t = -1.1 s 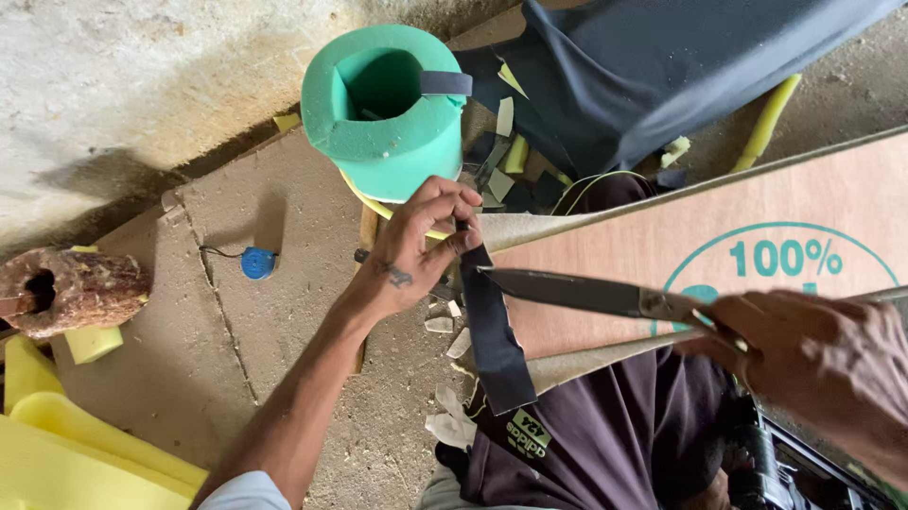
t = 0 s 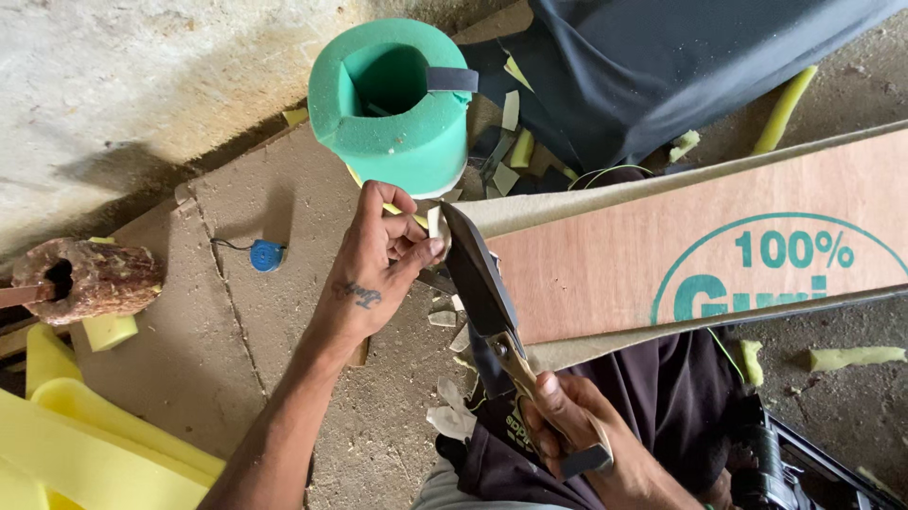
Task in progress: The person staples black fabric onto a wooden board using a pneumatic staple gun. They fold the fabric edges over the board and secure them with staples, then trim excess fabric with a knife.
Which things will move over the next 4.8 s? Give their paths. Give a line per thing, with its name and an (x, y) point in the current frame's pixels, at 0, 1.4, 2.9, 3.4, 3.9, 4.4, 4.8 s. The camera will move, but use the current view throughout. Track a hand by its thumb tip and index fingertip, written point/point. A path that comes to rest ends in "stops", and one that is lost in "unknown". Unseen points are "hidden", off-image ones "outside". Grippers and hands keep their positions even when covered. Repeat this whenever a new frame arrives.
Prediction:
large metal scissors: (504, 347) (572, 409) (647, 344) (669, 277) (561, 250) hidden hidden
plywood board with black fabric edging: (702, 255) (777, 272) (702, 278) (698, 265) (700, 293) (753, 280) (857, 313)
left hand: (440, 241)/(414, 208) (493, 291)/(486, 274) (496, 302)/(483, 296) (455, 270)/(446, 271) (456, 276)/(447, 271) (482, 274)/(474, 242) (757, 350)/(785, 292)
right hand: (542, 375)/(545, 431) (620, 502)/(619, 490) (689, 393)/(732, 405) (716, 353)/(741, 285) (624, 263)/(633, 228) (498, 376)/(493, 367) (528, 403)/(525, 386)

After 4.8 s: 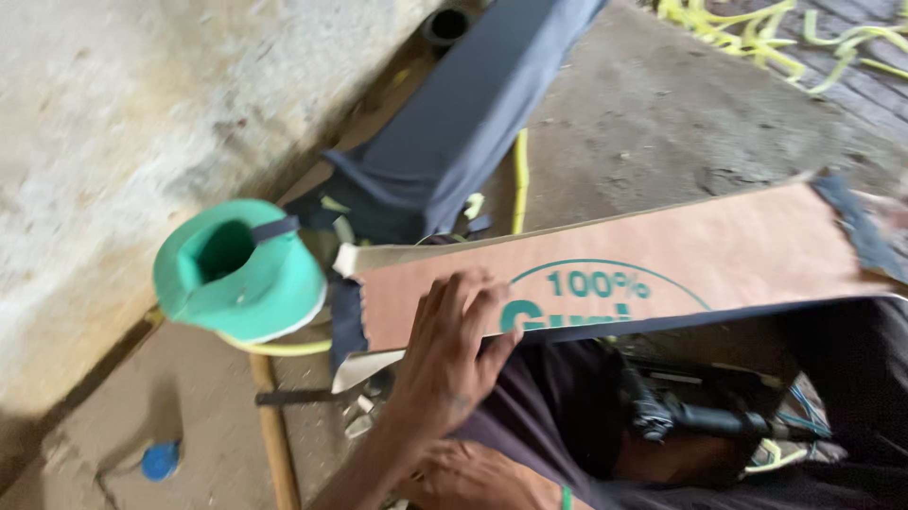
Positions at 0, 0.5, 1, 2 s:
plywood board with black fabric edging: (603, 276) (559, 259) (543, 232) (590, 219)
left hand: (514, 334)/(500, 290) (580, 331)/(602, 250) (611, 285)/(618, 257) (649, 353)/(653, 336)
right hand: (437, 473)/(429, 460) (886, 394)/outside outside outside

